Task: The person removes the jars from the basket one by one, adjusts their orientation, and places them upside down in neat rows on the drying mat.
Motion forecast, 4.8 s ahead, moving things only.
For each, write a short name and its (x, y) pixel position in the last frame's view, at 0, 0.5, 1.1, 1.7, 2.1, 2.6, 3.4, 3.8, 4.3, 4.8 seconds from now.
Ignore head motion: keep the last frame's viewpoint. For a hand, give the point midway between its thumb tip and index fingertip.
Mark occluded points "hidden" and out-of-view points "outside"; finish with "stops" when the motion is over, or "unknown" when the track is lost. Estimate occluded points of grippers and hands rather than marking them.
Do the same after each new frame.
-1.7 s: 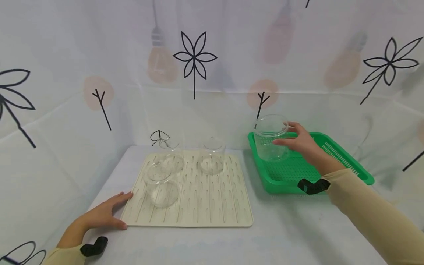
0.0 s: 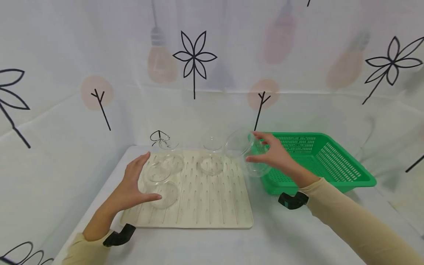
clear plastic jar: (247, 153) (238, 152) (231, 154) (227, 155) (225, 155) (224, 154) (224, 150) stops
left hand: (160, 176) (179, 167) (203, 159) (214, 154) (219, 156) (218, 156) (210, 152) (209, 151) (211, 153) (216, 160)
right hand: (255, 145) (244, 149) (237, 153) (229, 156) (226, 158) (228, 153) (248, 146) (244, 155) (244, 151) (244, 145)

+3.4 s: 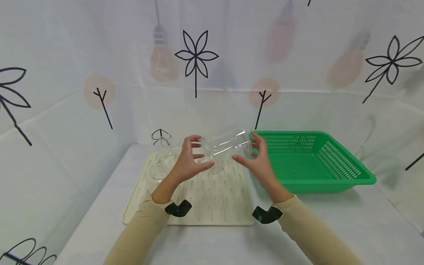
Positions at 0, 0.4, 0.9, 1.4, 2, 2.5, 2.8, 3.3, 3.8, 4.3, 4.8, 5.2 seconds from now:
clear plastic jar: (226, 148) (226, 145) (225, 144) (226, 145) (225, 145) (222, 146) (220, 149) (220, 159) (220, 173) (217, 182) stops
left hand: (212, 150) (211, 149) (213, 152) (218, 158) (216, 159) (184, 159) (165, 164) (148, 176) (148, 192) (144, 201) stops
right hand: (249, 144) (245, 153) (245, 149) (245, 143) (242, 143) (239, 144) (237, 147) (235, 156) (233, 170) (230, 178) stops

